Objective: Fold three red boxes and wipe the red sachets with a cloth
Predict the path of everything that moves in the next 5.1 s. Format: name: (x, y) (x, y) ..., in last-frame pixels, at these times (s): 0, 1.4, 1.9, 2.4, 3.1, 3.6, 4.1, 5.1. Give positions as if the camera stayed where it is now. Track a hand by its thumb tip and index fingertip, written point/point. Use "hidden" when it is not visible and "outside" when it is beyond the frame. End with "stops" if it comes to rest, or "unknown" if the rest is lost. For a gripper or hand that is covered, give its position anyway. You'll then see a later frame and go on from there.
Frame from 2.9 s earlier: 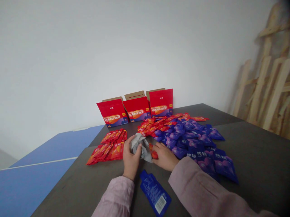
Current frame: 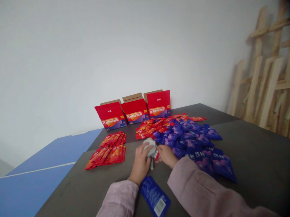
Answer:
grey-white cloth: (150, 149) (143, 160) (143, 160) (143, 160) (143, 160) (143, 160) (143, 160) (153, 155)
red sachet: (157, 155) (148, 140) (153, 143) (149, 143) (106, 151) (106, 153) stops
left hand: (146, 157)/(153, 146) (146, 150)/(147, 152) (154, 155)/(153, 153) (146, 149)/(146, 150) (108, 150)/(109, 152) (106, 154)/(106, 156) unknown
right hand: (157, 148)/(154, 152) (150, 147)/(150, 145) (151, 145)/(150, 146) (150, 145)/(149, 147) (149, 150)/(148, 150) (150, 151)/(148, 150) (149, 150)/(148, 150) (160, 147)/(158, 143)

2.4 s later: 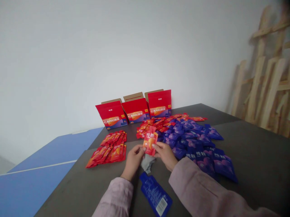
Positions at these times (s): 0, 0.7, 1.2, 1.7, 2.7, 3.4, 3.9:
grey-white cloth: (148, 163) (148, 163) (148, 163) (148, 163) (155, 153) (151, 154) (150, 153)
red sachet: (150, 142) (107, 150) (107, 152) stops
left hand: (146, 148)/(147, 149) (108, 149)/(110, 151) (106, 153)/(106, 154) unknown
right hand: (151, 144)/(149, 146) (150, 149)/(149, 149) (150, 150)/(149, 149) (150, 149)/(149, 149) (161, 146)/(159, 142) (155, 144)/(151, 136) (158, 136)/(154, 130)

